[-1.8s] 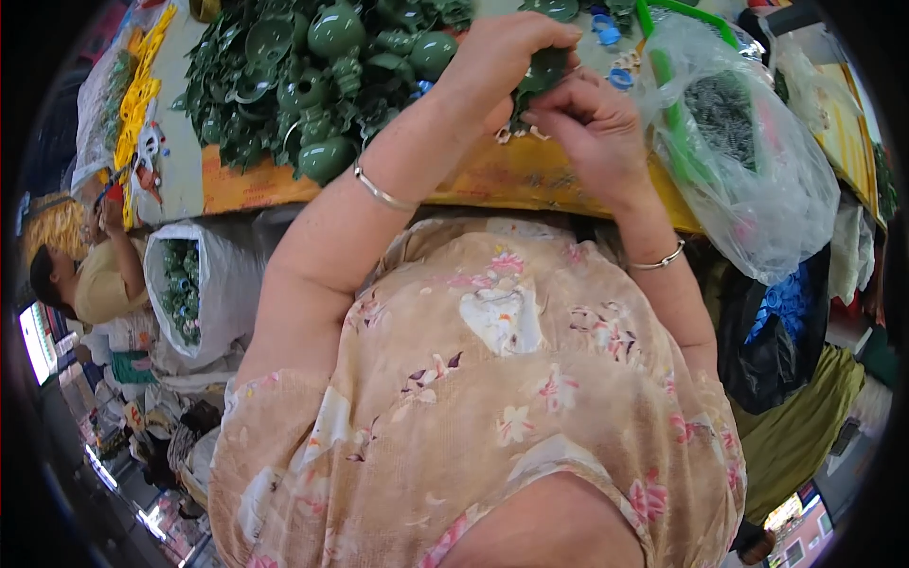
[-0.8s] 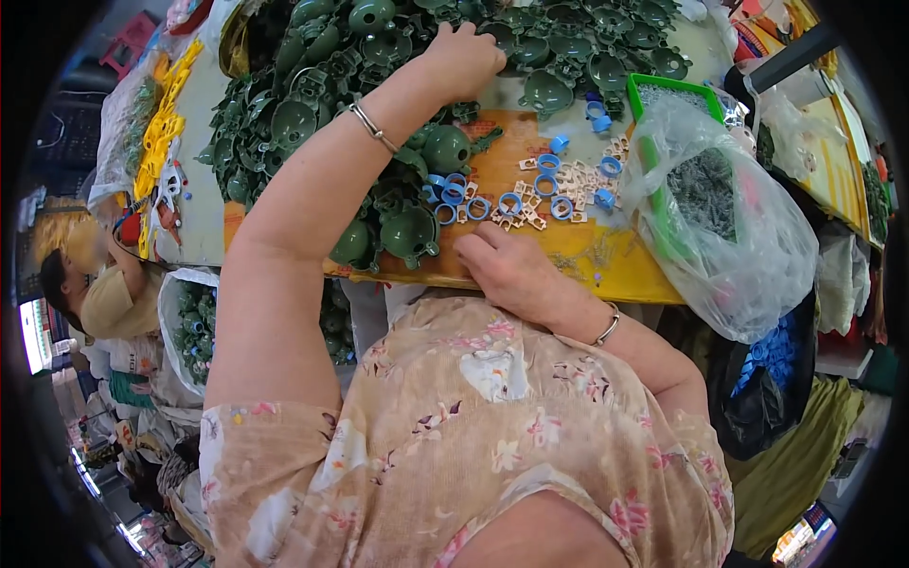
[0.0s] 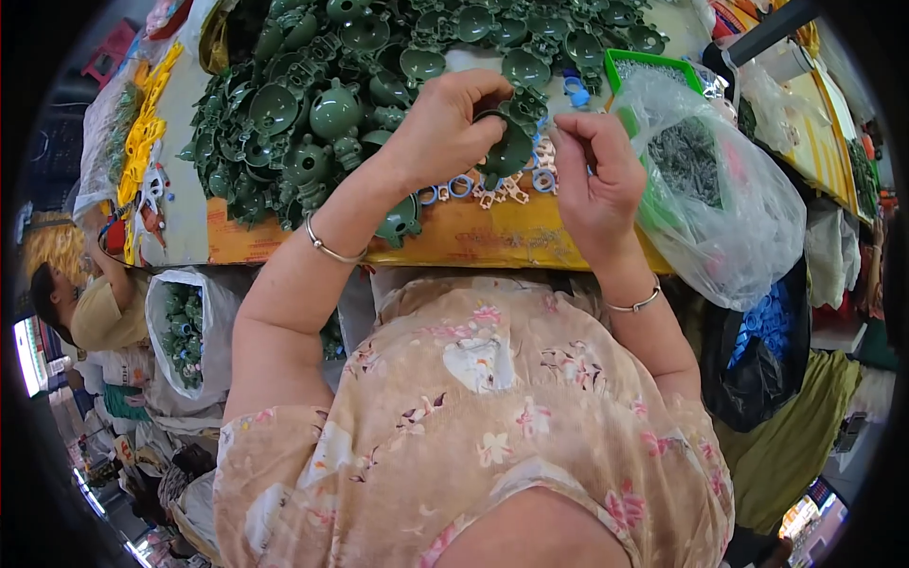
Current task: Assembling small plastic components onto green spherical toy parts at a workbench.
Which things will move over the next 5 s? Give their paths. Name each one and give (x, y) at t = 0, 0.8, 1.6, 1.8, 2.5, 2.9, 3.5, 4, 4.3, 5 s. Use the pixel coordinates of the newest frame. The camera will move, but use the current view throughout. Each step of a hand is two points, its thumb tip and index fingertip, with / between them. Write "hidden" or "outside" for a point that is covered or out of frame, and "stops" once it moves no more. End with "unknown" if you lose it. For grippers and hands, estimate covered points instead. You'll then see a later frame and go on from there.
green plastic toy half-shell: (510, 142) (522, 170) hidden hidden hidden hidden hidden hidden hidden hidden
green plastic toy half-shell: hidden hidden hidden hidden hidden hidden hidden outside (469, 11) (523, 139)
small metal pin: hidden hidden hidden hidden (536, 190) (536, 197) (530, 202) (526, 209) hidden hidden
left hand: (499, 127)/(506, 114) (500, 152)/(525, 129) outside outside (532, 197)/(533, 200) (524, 198)/(525, 194) (502, 206)/(480, 208) (463, 28)/(469, 17) (443, 11)/outside (527, 106)/(540, 90)
right hand: (557, 135)/(560, 125) (541, 156)/(549, 146) (534, 235)/(519, 234) (532, 234)/(518, 232) (541, 199)/(539, 193) (538, 203)/(532, 205) (539, 216)/(538, 204) (532, 219)/(530, 206) (540, 216)/(541, 207) (538, 176)/(537, 167)

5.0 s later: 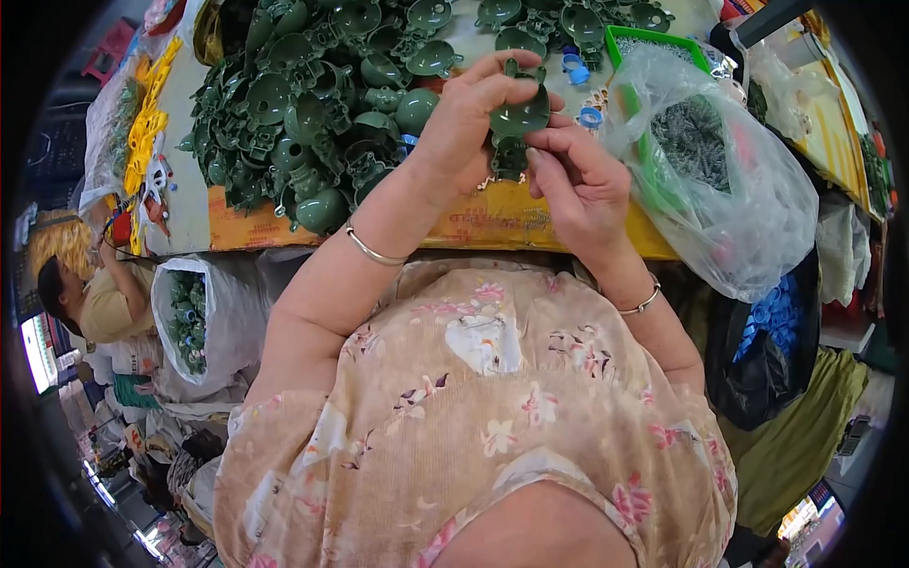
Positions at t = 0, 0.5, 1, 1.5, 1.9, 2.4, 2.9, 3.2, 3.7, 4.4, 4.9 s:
green plastic toy half-shell: (517, 116) (522, 124) (518, 132) (475, 87) outside hidden hidden hidden hidden hidden hidden
green plastic toy half-shell: hidden hidden hidden hidden hidden hidden hidden outside (488, 62) (517, 116) (517, 127)
left hand: (520, 82)/(534, 67) (531, 73)/(542, 85) (527, 81)/(535, 98) (483, 32)/(499, 54) outside outside outside outside (498, 22)/(532, 25) (519, 65)/(543, 83) (523, 77)/(542, 92)
right hand: (533, 154)/(531, 145) (529, 161)/(527, 150) (518, 168)/(521, 158) (494, 186)/(490, 170) (475, 213)/(471, 200) (470, 212)/(471, 203) (469, 216)/(474, 208) (469, 215)/(476, 208) (544, 148)/(537, 134) (520, 160)/(518, 148) (514, 165)/(518, 154)

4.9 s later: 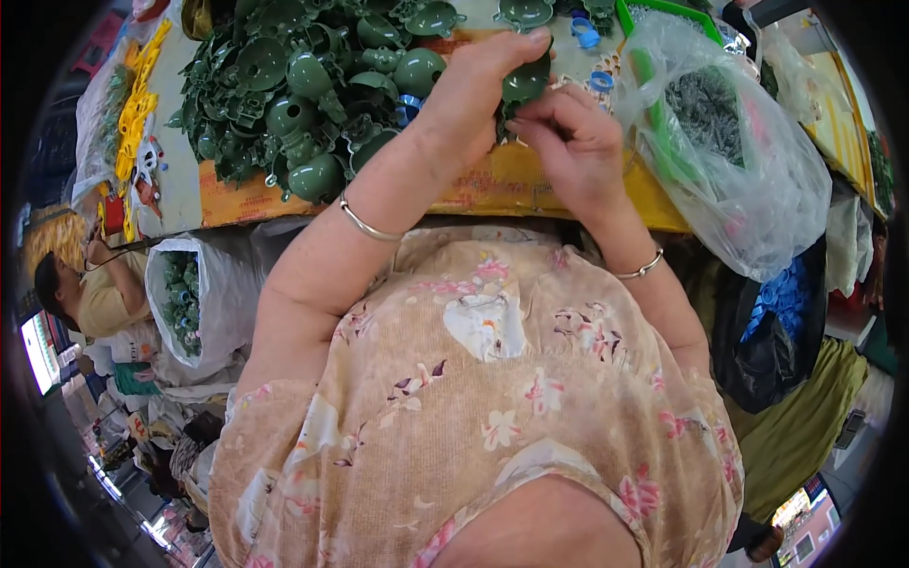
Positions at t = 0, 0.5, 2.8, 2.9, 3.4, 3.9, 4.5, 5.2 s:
green plastic toy half-shell: hidden hidden (540, 96) (539, 99) (540, 107) (530, 111) (487, 31) hidden
left hand: (532, 33)/(551, 50) outside (503, 98)/(541, 63) (502, 97)/(539, 63) (514, 103)/(536, 80) (500, 104)/(528, 80) outside outside
right hand: (520, 124)/(525, 113) (553, 200)/(538, 197) (570, 90)/(575, 87) (566, 96)/(572, 92) (569, 100)/(574, 96) (558, 106)/(563, 97) (554, 154)/(554, 148) (550, 187)/(547, 177)

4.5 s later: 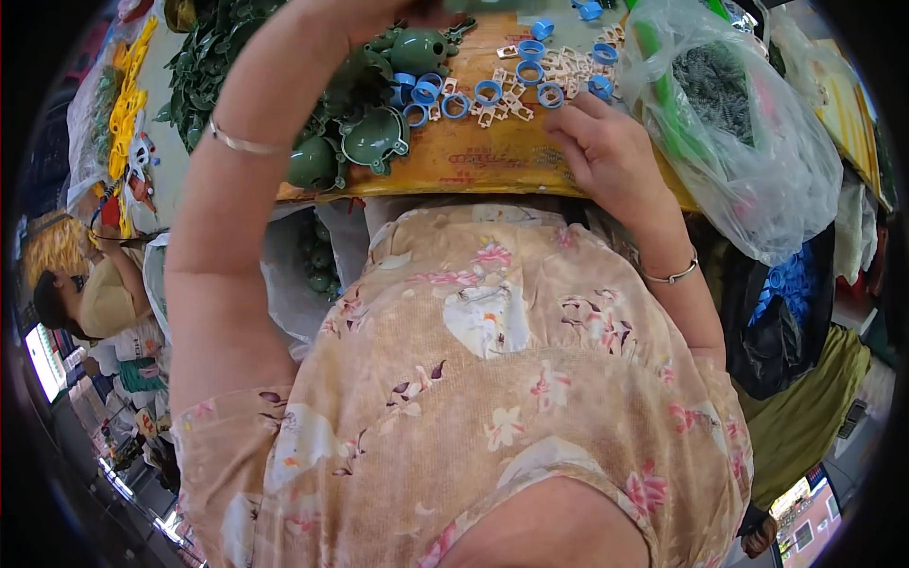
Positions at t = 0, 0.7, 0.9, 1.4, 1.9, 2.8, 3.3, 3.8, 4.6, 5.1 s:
green plastic toy half-shell: hidden hidden hidden outside (515, 25) (524, 43) hidden hidden hidden hidden
left hand: outside outside outside outside outside outside/(551, 6) outside outside outside outside
right hand: (554, 132)/(553, 125) (551, 166)/(547, 155) (554, 153)/(549, 139) (570, 96)/(560, 80) (553, 67)/(546, 53) (546, 88)/(552, 62) (559, 142)/(564, 137) (563, 145)/(564, 140) (584, 115)/(581, 107) (585, 102)/(579, 92)

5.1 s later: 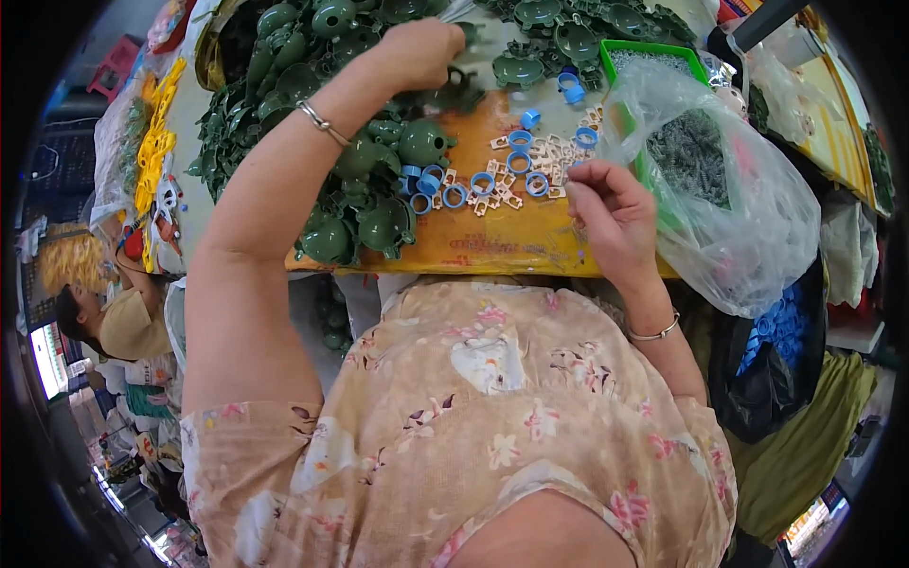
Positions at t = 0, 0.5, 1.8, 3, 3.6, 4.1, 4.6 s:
green plastic toy half-shell: (452, 85) (504, 118) (523, 147) hidden hidden hidden hidden
green plastic toy half-shell: hidden hidden hidden hidden hidden outside (505, 121)
left hand: (434, 64)/(441, 56) (521, 86)/(543, 70) (538, 84)/(556, 98) (453, 32)/(463, 16) outside (405, 11)/(412, 6) (494, 111)/(525, 96)
right hand: (571, 186)/(566, 177) (549, 167)/(547, 151) (532, 188)/(536, 176) (564, 217)/(559, 207) (551, 206)/(550, 199) (564, 206)/(561, 197) (573, 135)/(568, 124)

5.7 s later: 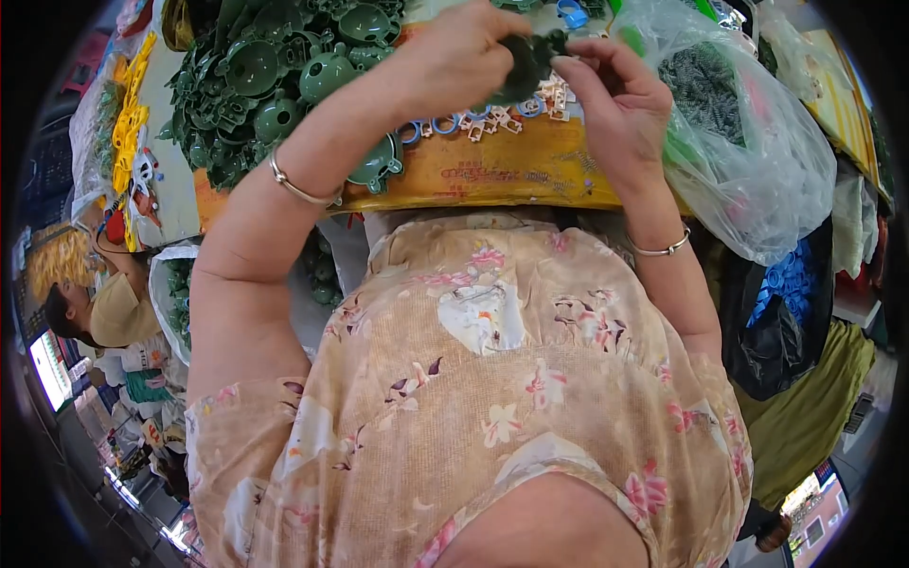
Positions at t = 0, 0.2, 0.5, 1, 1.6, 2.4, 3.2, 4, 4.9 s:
green plastic toy half-shell: (520, 68) (478, 45) (478, 54) outside hidden hidden hidden hidden hidden
green plastic toy half-shell: hidden hidden hidden hidden outside outside (500, 87) (516, 138) (523, 107)
left hand: (491, 54)/(525, 40) (457, 32)/(489, 21) (462, 41)/(483, 30) outside outside outside (496, 81)/(521, 52) (536, 124)/(542, 101) (512, 54)/(541, 64)
right hand: (563, 64)/(567, 66) (571, 126)/(571, 117) (565, 159)/(567, 155) (570, 173)/(567, 162) (573, 173)/(568, 164) (570, 139)/(571, 133) (589, 103)/(578, 107) (572, 114)/(573, 107) (531, 153)/(525, 138)

